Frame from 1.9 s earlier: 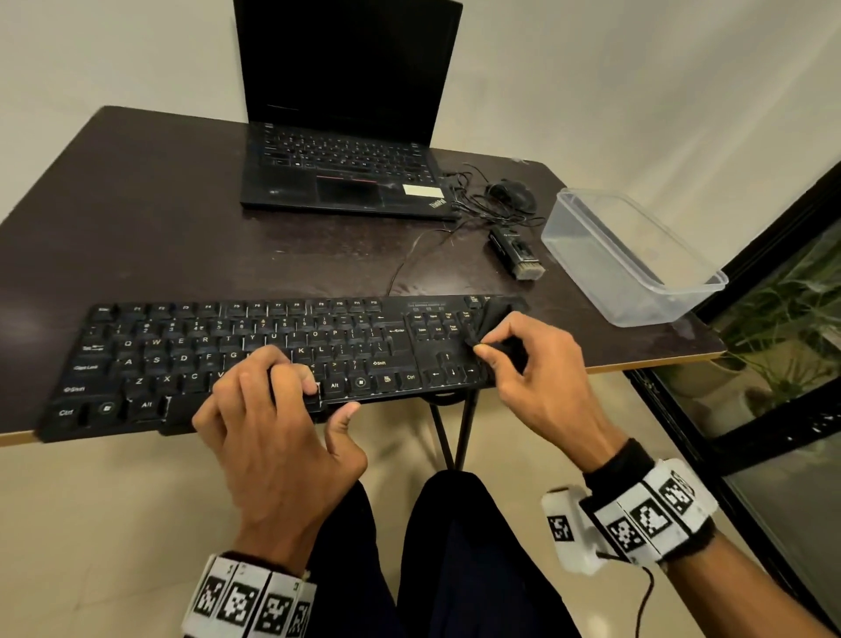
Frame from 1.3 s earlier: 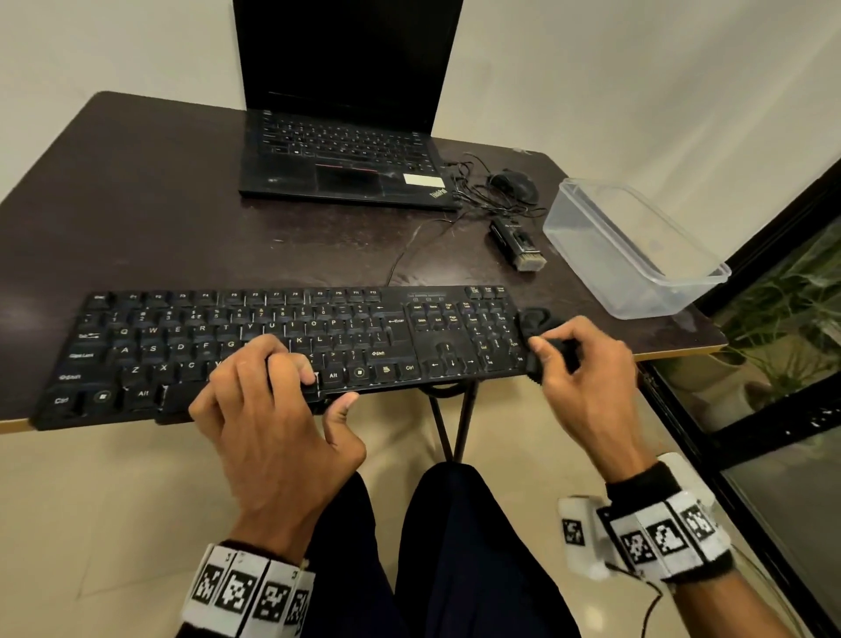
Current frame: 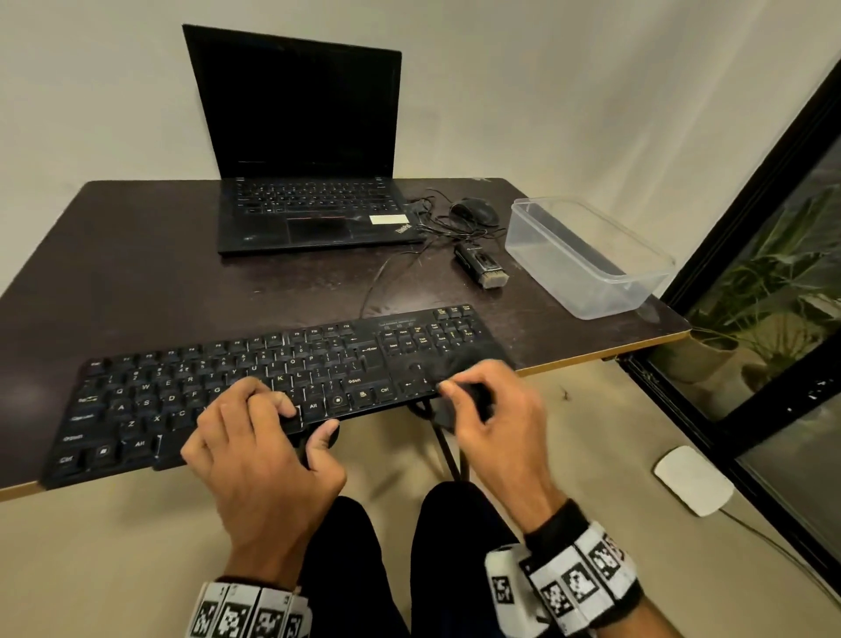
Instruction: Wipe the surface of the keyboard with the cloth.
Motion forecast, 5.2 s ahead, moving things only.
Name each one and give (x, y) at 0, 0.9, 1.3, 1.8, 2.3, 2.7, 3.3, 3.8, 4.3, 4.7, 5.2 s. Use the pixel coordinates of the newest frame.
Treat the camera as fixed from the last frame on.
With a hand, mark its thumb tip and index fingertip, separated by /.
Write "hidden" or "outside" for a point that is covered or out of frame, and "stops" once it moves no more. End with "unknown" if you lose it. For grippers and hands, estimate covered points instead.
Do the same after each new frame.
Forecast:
black external keyboard: (286, 387) (287, 385) (286, 384) (283, 384) (291, 382) (295, 380) (290, 378) (297, 379) (297, 379) (297, 379) (379, 365)
black cloth: (460, 388) (421, 354) (404, 345) (442, 332) (385, 363) (309, 369) (254, 415) (498, 362) (228, 432) (86, 464) (293, 414)
left hand: (321, 424)/(284, 417) (321, 426)/(287, 419) (322, 426)/(288, 420) (325, 422)/(289, 419) (326, 423)/(291, 418) (305, 428)/(287, 414) (248, 409)/(228, 375) (158, 441)/(50, 430) (82, 522)/(16, 445) (38, 534)/outside (204, 456)/(145, 411)
right hand: (449, 386)/(457, 393) (410, 375)/(421, 379) (389, 376)/(402, 380) (432, 337)/(442, 343) (372, 377)/(384, 382) (306, 404)/(310, 413) (268, 446)/(255, 454) (499, 380)/(499, 370) (215, 445)/(216, 432) (95, 487)/(85, 478) (286, 439)/(288, 429)

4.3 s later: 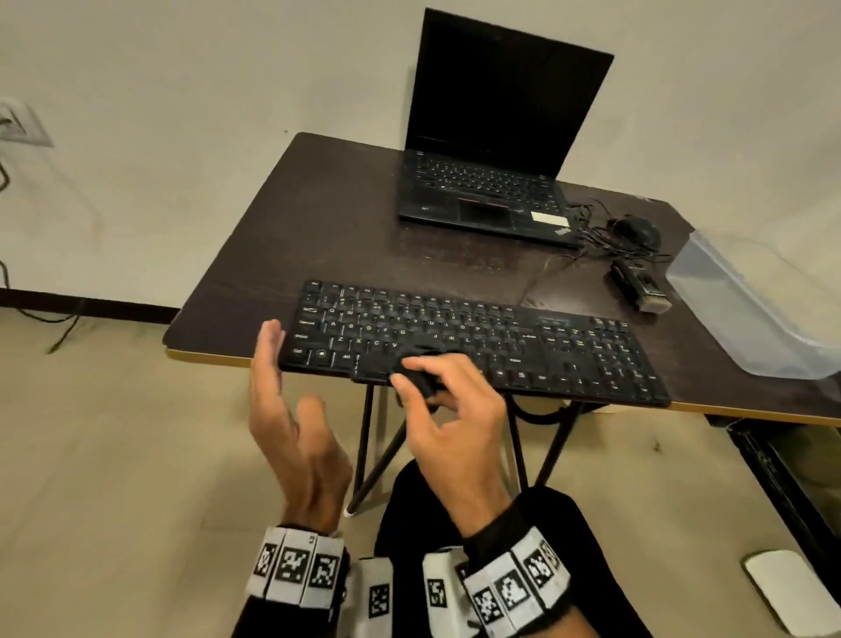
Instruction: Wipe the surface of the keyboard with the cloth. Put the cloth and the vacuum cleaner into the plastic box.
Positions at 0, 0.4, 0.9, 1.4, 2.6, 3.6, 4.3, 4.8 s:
black external keyboard: (467, 345) (467, 345) (557, 353) (560, 354) (560, 354) (483, 352) (455, 356) (455, 356)
black cloth: (415, 370) (314, 360) (466, 372) (576, 401) (560, 295) (719, 378) outside outside
small black handheld vacuum cleaner: (640, 287) (640, 287) (640, 287) (640, 287) (640, 287) (640, 287) (643, 293) (676, 272)
left hand: (309, 402)/(272, 329) (282, 400)/(249, 325) (383, 383)/(350, 332) (426, 388)/(403, 355) (479, 393)/(426, 336) (515, 392)/(477, 331) (663, 321)/(641, 250) (700, 300)/(677, 239)
right hand: (403, 377)/(407, 367) (315, 379)/(311, 370) (452, 392)/(460, 384) (554, 412)/(566, 412) (553, 300)/(549, 293) (747, 369)/(750, 361) outside outside

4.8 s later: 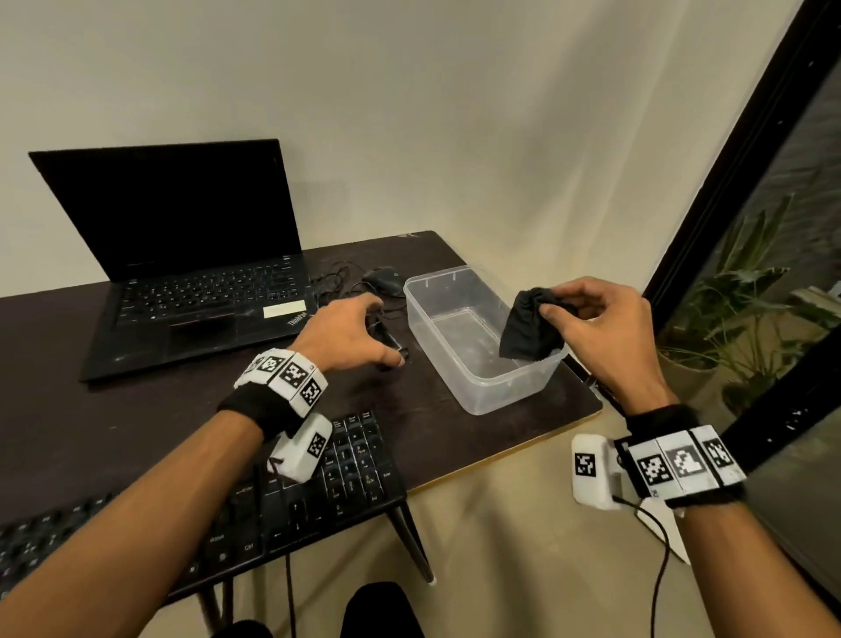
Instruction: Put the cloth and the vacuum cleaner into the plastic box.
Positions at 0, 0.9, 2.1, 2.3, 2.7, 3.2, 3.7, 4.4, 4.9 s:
black external keyboard: (197, 513) (197, 513) (203, 400) (220, 388) (206, 388) (214, 384) (190, 394) stops
black cloth: (532, 325) (435, 405) (425, 394) hidden hidden hidden (427, 409) (465, 346) (497, 354)
small black handheld vacuum cleaner: (384, 338) (401, 407) hidden hidden hidden hidden (398, 414) (418, 357) hidden
left hand: (402, 364)/(379, 303) (413, 433)/(396, 336) outside/(2, 406) (36, 398)/(60, 402) (36, 389)/(78, 401) (76, 396)/(47, 399) (393, 471)/(392, 364) (429, 401)/(424, 342) (478, 364)/(469, 346)
right hand: (547, 305)/(545, 294) (429, 441)/(422, 391) (301, 374)/(348, 342) (305, 358)/(353, 335) (299, 351)/(351, 323) (318, 358)/(354, 320) (431, 441)/(423, 385) (458, 361)/(453, 345) (498, 353)/(504, 335)

